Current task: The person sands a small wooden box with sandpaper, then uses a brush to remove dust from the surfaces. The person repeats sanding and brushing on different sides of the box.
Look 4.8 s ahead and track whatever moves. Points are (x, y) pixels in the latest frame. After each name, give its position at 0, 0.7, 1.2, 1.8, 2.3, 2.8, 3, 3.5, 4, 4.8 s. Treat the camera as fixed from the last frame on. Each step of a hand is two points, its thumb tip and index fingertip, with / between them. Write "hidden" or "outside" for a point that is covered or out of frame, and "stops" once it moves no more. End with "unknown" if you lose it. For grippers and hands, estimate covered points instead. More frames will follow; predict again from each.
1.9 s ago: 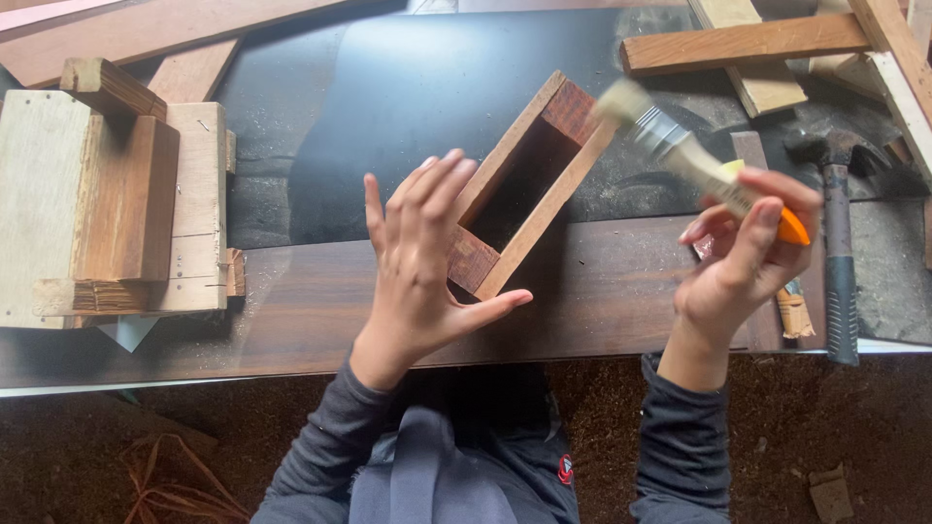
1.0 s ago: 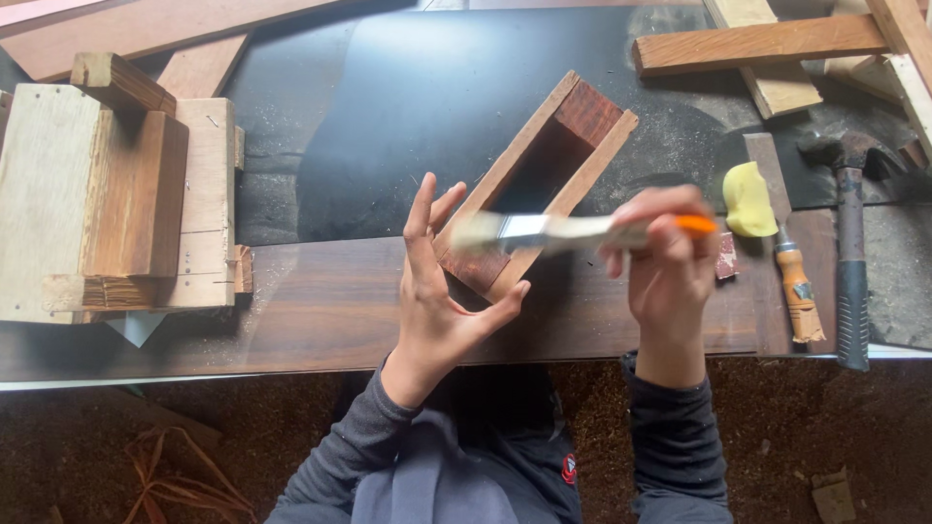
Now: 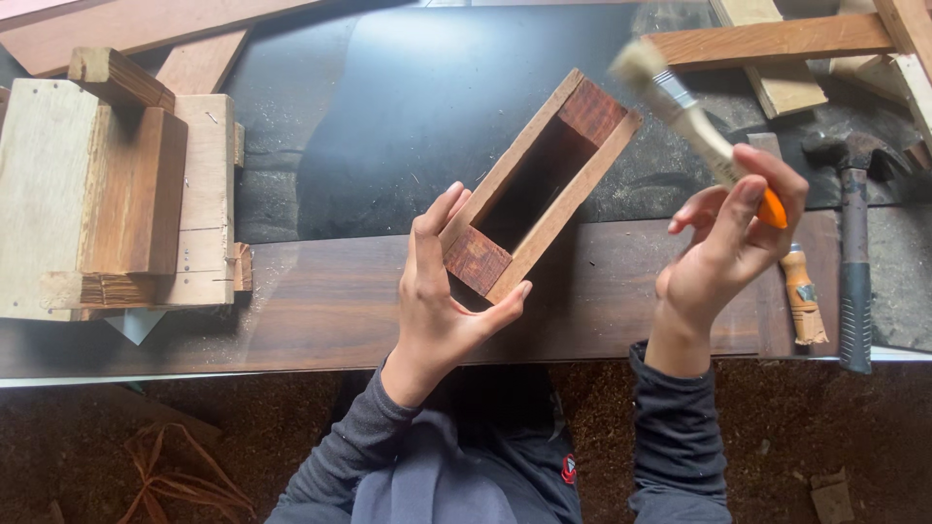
small open wooden box: (539, 186) (541, 188) (539, 185) (534, 184) (495, 178) (553, 220) (541, 217) (524, 195) (560, 189) (555, 187)
paintbrush with orange-tipped handle: (702, 134) (719, 131) (748, 161) (726, 227) (694, 236) stops
left hand: (525, 284)/(453, 185) (524, 285)/(473, 196) (525, 283)/(473, 195) (522, 281)/(449, 211) (474, 255)/(409, 206) (479, 287)/(460, 187) (466, 276)/(459, 171) (476, 227)/(506, 118) (645, 253)/(672, 161) (640, 250)/(659, 162)
right hand: (745, 183)/(727, 164) (768, 175)/(745, 162) (810, 207)/(781, 188) (723, 247)/(727, 233) (673, 270)/(684, 254) (601, 263)/(664, 139) (588, 267)/(628, 168) (565, 253)/(629, 172) (645, 252)/(695, 192) (729, 247)/(747, 254)

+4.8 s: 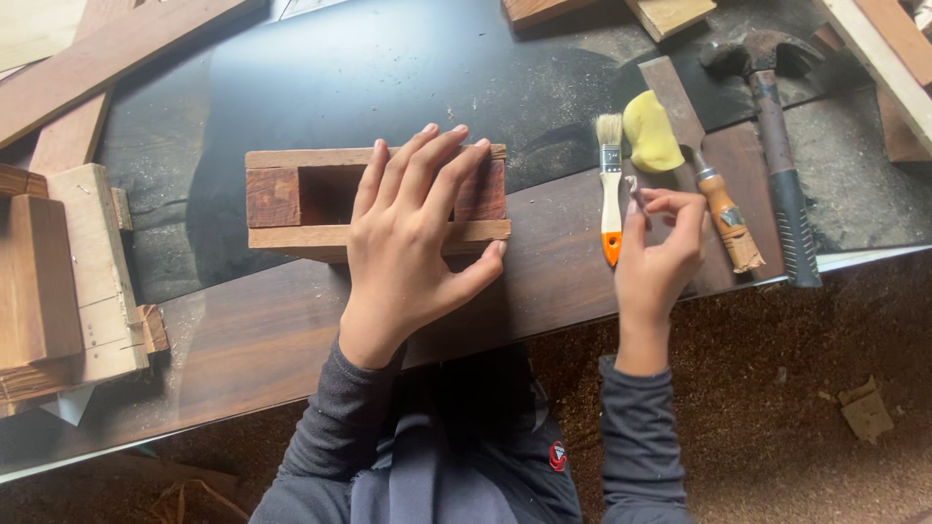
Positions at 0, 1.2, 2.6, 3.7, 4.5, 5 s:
small folded reddish sandpaper: (636, 199) (540, 243) (568, 216) (534, 244) (528, 238) (501, 247)
left hand: (499, 239)/(480, 144) (478, 249)/(462, 146) (474, 246)/(458, 144) (470, 252)/(445, 141) (467, 253)/(435, 143) (468, 255)/(432, 142)
right hand: (637, 199)/(653, 203) (514, 248)/(537, 233) (537, 223)/(557, 213) (502, 242)/(508, 206) (512, 234)/(481, 215) (500, 256)/(470, 230)

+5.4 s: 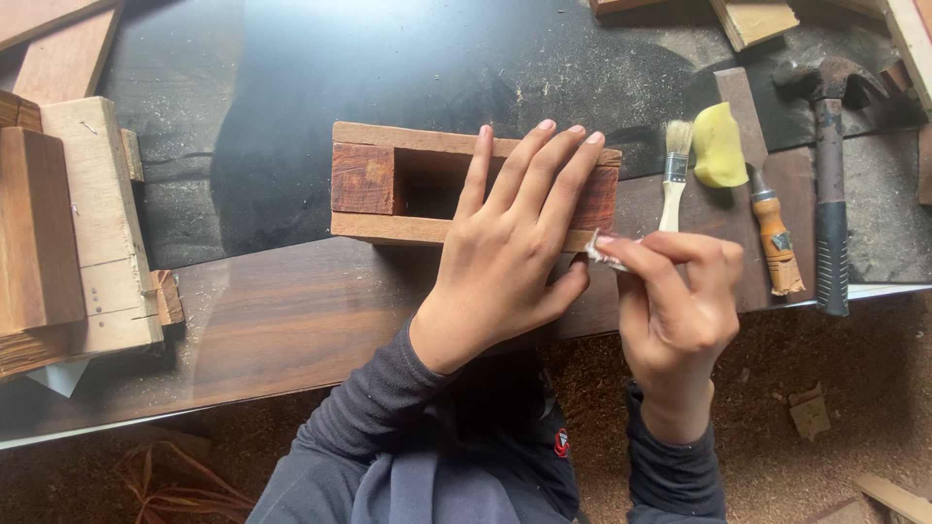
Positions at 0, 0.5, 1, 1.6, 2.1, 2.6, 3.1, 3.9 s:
small folded reddish sandpaper: (604, 252) (628, 238) (620, 239) (606, 242) (607, 240) (598, 242) (589, 270) (635, 249)
right hand: (628, 259)/(617, 243) (642, 248)/(626, 230) (640, 256)/(631, 227) (629, 256)/(615, 236) (629, 251)/(613, 232) (622, 264)/(607, 242) (608, 276)/(600, 257) (637, 243)/(646, 238)

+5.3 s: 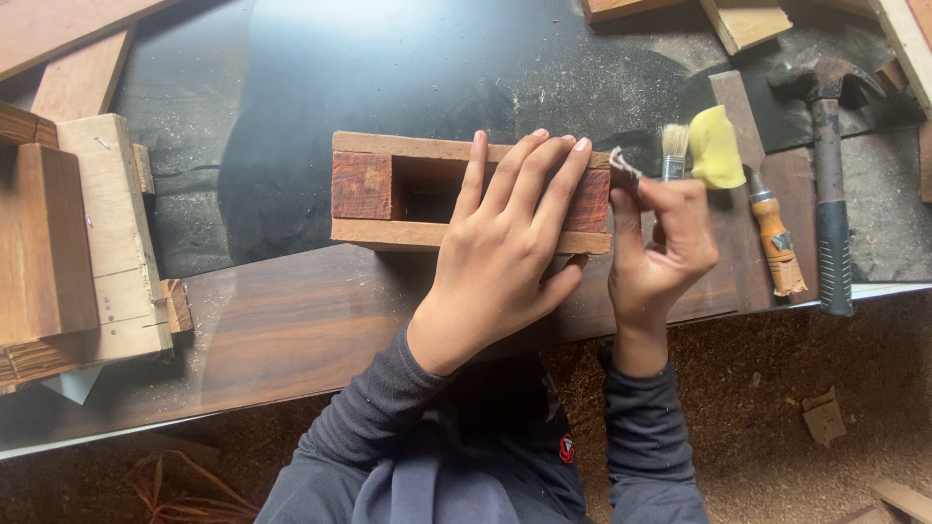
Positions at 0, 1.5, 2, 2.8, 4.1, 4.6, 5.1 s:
small folded reddish sandpaper: (625, 172) (622, 185) (620, 183) (615, 201) (611, 173) (628, 168) (619, 202)
right hand: (614, 189)/(630, 181) (616, 210)/(624, 187) (617, 219)/(619, 196) (613, 221)/(621, 201) (618, 201)/(622, 184) (623, 192)/(633, 180) (615, 220)/(623, 211)

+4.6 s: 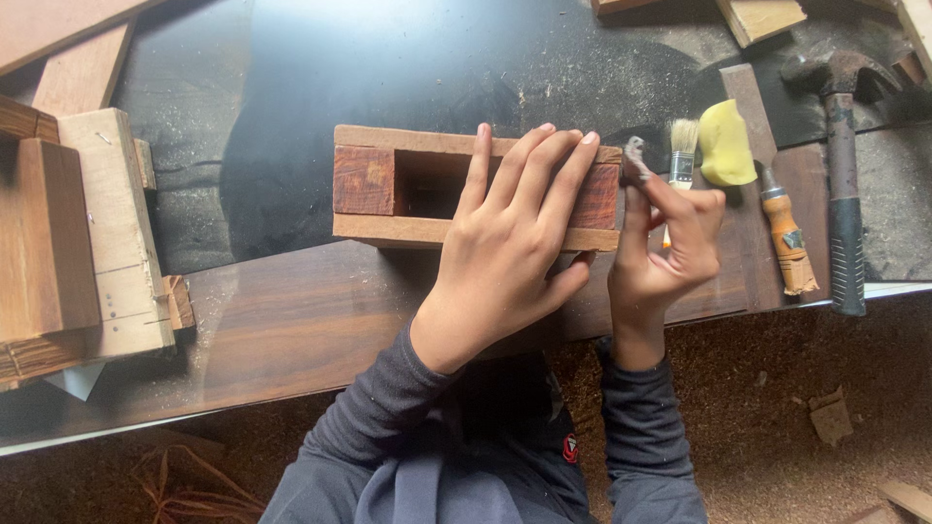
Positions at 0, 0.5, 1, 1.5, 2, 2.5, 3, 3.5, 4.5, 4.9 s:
small open wooden box: (476, 188) (474, 184) (476, 190) (484, 193) (484, 193) (484, 193) (484, 193) (484, 193) (494, 203) (493, 203)
paintbrush with orange-tipped handle: (679, 183) (679, 183) (679, 183) (679, 183) (679, 183) (679, 191) (676, 208) (765, 234) (776, 184) (746, 194)
small folded reddish sandpaper: (635, 162) (626, 196) (683, 206) (658, 221) (709, 233) (709, 239) (708, 246) (707, 255) stops
left hand: (580, 260)/(589, 128) (580, 258)/(587, 128) (580, 262)/(592, 133) (609, 267)/(641, 177) (691, 307)/(721, 256) (684, 276)/(696, 238) (701, 280)/(699, 249) (666, 301)/(668, 266) (592, 266)/(610, 237) (594, 262)/(609, 236)
right hand: (630, 186)/(640, 173) (621, 215)/(630, 205) (688, 213)/(703, 202) (671, 224)/(683, 212) (731, 231)/(737, 223) (706, 236)/(703, 202) (673, 247)/(665, 220) (844, 256)/(798, 228) (833, 242)/(823, 205) (808, 230)/(769, 203)

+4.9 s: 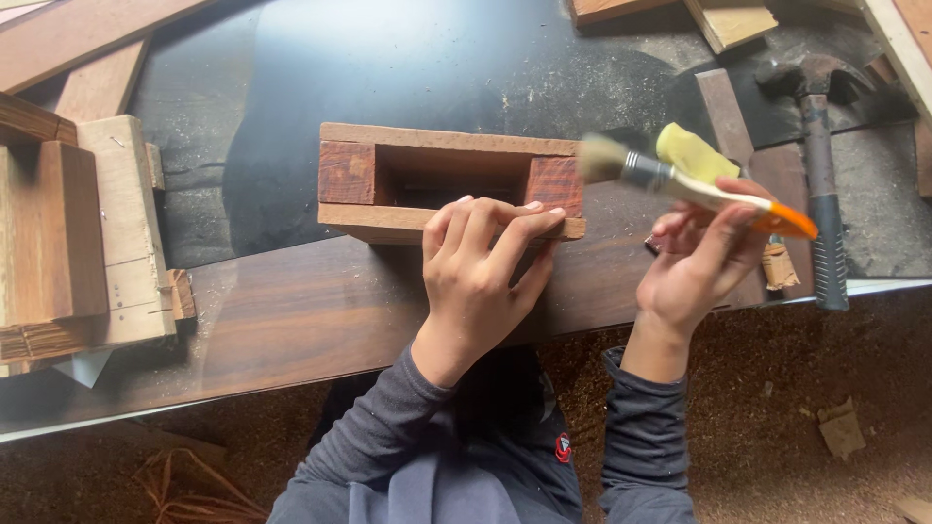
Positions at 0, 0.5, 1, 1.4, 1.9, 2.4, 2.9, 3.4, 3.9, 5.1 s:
paintbrush with orange-tipped handle: (699, 191) (699, 195) (713, 199) (730, 200) (714, 212) (703, 208) (709, 226) (712, 216) (705, 191) (607, 219)
left hand: (546, 239)/(552, 211) (550, 239)/(554, 213) (552, 240)/(553, 213) (551, 239)/(552, 211) (550, 239)/(553, 214) (554, 247)/(557, 214) (550, 247)/(555, 212) (550, 244)/(555, 211) (549, 244)/(555, 212) (643, 279)/(652, 244)
right hand: (747, 215)/(716, 195) (751, 227)/(721, 202) (764, 226)/(738, 203) (782, 236)/(750, 207) (782, 238)/(738, 214) (770, 230)/(732, 206) (773, 232)/(730, 215) (780, 240)/(738, 216) (738, 225)/(727, 194) (621, 256)/(628, 240)

